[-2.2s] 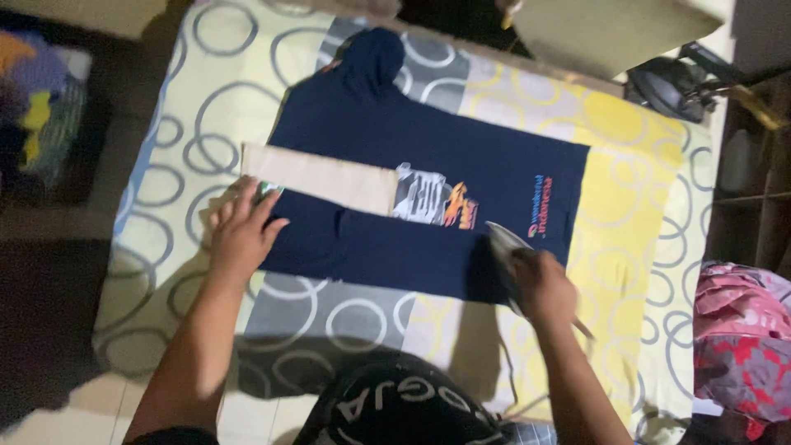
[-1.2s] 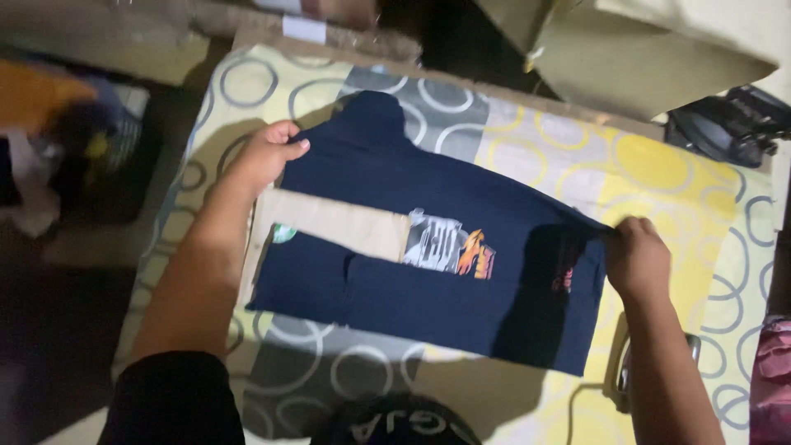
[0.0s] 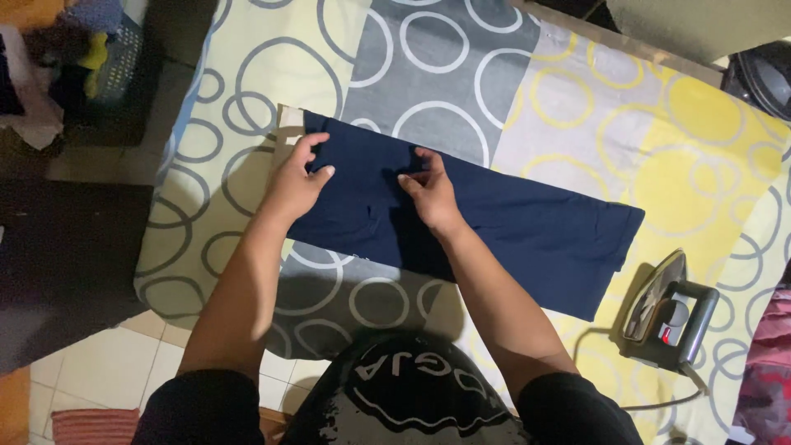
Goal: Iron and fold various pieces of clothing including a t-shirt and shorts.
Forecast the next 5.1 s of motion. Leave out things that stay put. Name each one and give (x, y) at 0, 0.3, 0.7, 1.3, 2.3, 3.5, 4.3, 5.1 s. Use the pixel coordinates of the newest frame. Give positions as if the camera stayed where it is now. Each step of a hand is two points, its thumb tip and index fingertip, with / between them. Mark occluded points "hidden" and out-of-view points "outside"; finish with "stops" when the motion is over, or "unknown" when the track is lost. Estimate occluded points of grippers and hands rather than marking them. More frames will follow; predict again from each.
navy blue t-shirt: (460, 220) (462, 223) (449, 208) (456, 212) stops
electric clothes iron: (667, 315) (667, 315) (667, 315) (667, 315) (681, 314) (641, 247) (564, 226) (645, 269)
left hand: (331, 168)/(323, 137) (325, 173)/(334, 139) (391, 201)/(401, 184) (413, 203)/(437, 190) (407, 173)/(418, 141) (401, 176)/(411, 143) (400, 177)/(411, 144) (388, 173)/(395, 148)
right hand: (401, 179)/(414, 152) (403, 184)/(405, 170) (547, 257)/(547, 238) (606, 272)/(610, 256) (705, 297)/(719, 310) (641, 224)/(663, 236) (540, 225)/(568, 217) (649, 254)/(677, 256)

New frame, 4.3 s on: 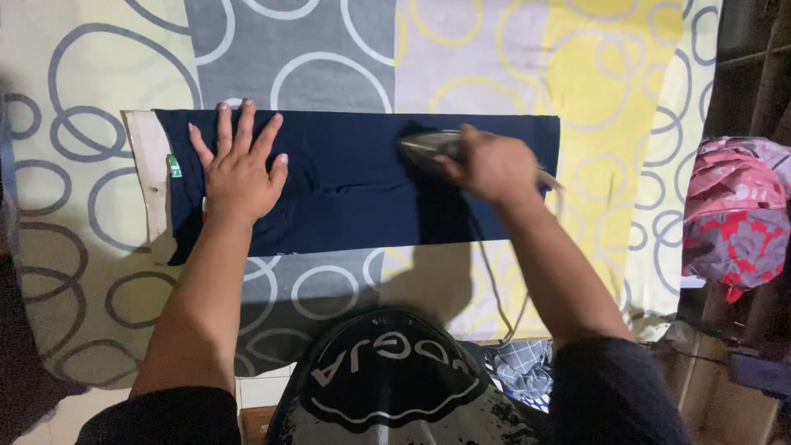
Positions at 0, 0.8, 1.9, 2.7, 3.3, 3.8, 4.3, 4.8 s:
navy blue t-shirt: (358, 182) (358, 182) (358, 182) (358, 182) (358, 182) (358, 182) (339, 177) (363, 182)
electric clothes iron: (463, 155) (560, 170) (204, 133) (249, 190) (245, 227) (251, 180) (562, 173) (594, 200)
beige folding board: (150, 183) (150, 183) (139, 178) outside outside outside stops
left hand: (282, 160)/(279, 120) (266, 161)/(260, 130) (218, 223)/(207, 227) outside (72, 369)/(71, 370) (193, 279)/(191, 267) (185, 168)/(150, 132) (169, 182)/(128, 164)
right hand: (441, 162)/(467, 143) (561, 152)/(588, 145) (180, 135)/(183, 111) (221, 193)/(234, 169) (214, 234)/(228, 208) (241, 193)/(257, 167) (549, 152)/(573, 152) (510, 178)/(542, 182)

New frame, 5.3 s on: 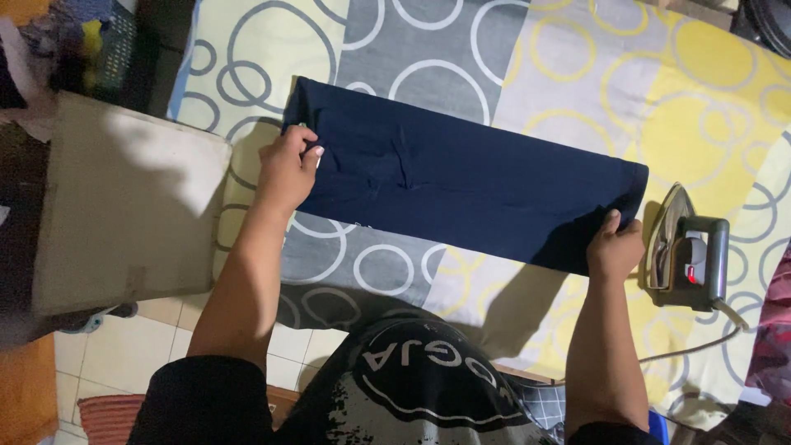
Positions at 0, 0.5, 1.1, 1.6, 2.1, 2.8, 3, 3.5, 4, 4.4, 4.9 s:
navy blue t-shirt: (460, 183) (466, 209) (472, 211) (469, 198) (466, 198) (436, 177) (434, 177) (442, 171) (401, 161) (380, 160) (375, 172)
left hand: (319, 149)/(309, 135) (339, 194)/(335, 171) (328, 163)/(322, 147) (313, 91)/(299, 63) (391, 150)/(395, 125) (566, 213)/(562, 200) (559, 201)/(559, 179) (535, 213)/(534, 186) (337, 149)/(333, 125) (309, 142)/(299, 117) (307, 162)/(296, 111)
right hand: (615, 209)/(623, 224) (619, 236)/(633, 244) (607, 234)/(621, 244) (608, 235)/(620, 247) (613, 238)/(626, 249) (487, 270)/(494, 266) (415, 268)/(420, 237) (325, 205)/(318, 145) (404, 284)/(410, 275) (435, 247)/(453, 220) (438, 138)/(455, 125)

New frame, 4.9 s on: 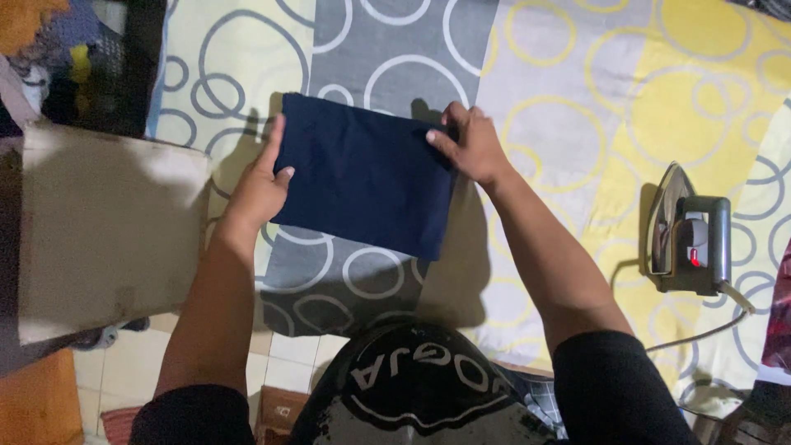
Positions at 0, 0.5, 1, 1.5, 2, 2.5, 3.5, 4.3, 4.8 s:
navy blue t-shirt: (365, 176) (373, 165) (464, 191) (482, 196) (459, 191) stops
electric clothes iron: (688, 237) (688, 237) (688, 237) (704, 218) (452, 192) (474, 159) (537, 165) (514, 196) (412, 222)
left hand: (293, 167)/(277, 115) (283, 165)/(297, 136) (368, 195)/(377, 172) (397, 211)/(397, 170) (383, 242)/(363, 215) (379, 248)/(381, 228) (375, 246)/(382, 229) (329, 236)/(328, 228) (308, 222)/(313, 211)
right hand: (430, 135)/(448, 119) (446, 195)/(473, 178) (525, 235)/(549, 208) (711, 217)/(751, 212) (441, 207)/(463, 183) (460, 160)/(485, 143) (520, 153)/(550, 153) (500, 201)/(528, 196) (409, 241)/(418, 222)

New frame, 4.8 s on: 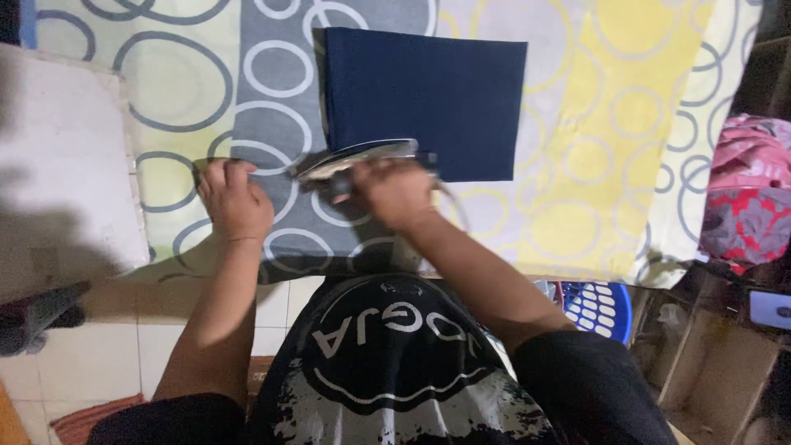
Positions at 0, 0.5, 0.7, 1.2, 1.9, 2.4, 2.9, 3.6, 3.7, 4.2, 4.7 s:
navy blue t-shirt: (424, 106) (424, 106) (424, 106) (424, 106) (424, 106) (429, 121) outside (423, 111) stops
electric clothes iron: (365, 167) (509, 181) (435, 180) (341, 63) (489, 74) (510, 181) (596, 184) (430, 90) (389, 65) (416, 60) (477, 186)
left hand: (248, 184)/(250, 170) (246, 188)/(247, 175) (249, 192)/(249, 177) (244, 200)/(242, 188) (245, 180)/(247, 171) (358, 123)/(346, 95) (485, 82)/(547, 5) (382, 239)/(395, 215) (382, 241)/(394, 218) (383, 244)/(393, 219) (378, 235)/(392, 213)
right hand: (365, 188)/(372, 166) (496, 184)/(524, 175) (437, 187)/(449, 175) (338, 67)/(373, 54) (479, 63)/(510, 66) (508, 186)/(530, 184) (588, 170)/(612, 185) (408, 104)/(434, 82) (376, 74)/(392, 42) (411, 75)/(441, 52) (470, 184)/(500, 180)

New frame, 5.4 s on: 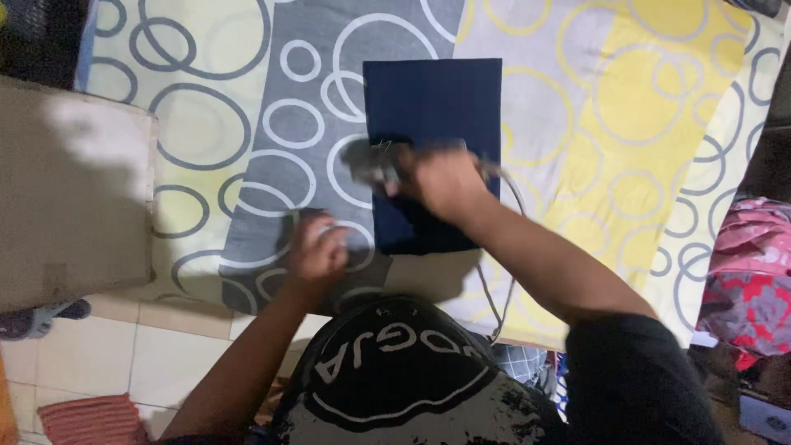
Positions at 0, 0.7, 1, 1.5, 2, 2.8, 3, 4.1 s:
navy blue t-shirt: (434, 148) (434, 148) (434, 148) (434, 148) (434, 148) (514, 328) (524, 389) outside
electric clothes iron: (402, 167) (452, 65) (473, 184) (545, 221) (634, 185) (622, 216) (622, 216) hidden
left hand: (343, 245)/(348, 234) (313, 230)/(318, 214) (316, 231)/(323, 215) (322, 228)/(327, 212) (354, 214)/(348, 194) (440, 332)/(445, 297) (460, 376)/(459, 347) (532, 394)/(532, 393)
right hand: (392, 189)/(411, 166) (440, 66)/(478, 54) (463, 190)/(497, 184) (567, 225)/(582, 213) (614, 212)/(636, 211) (485, 345)/(486, 333) (482, 407)/(482, 392) outside

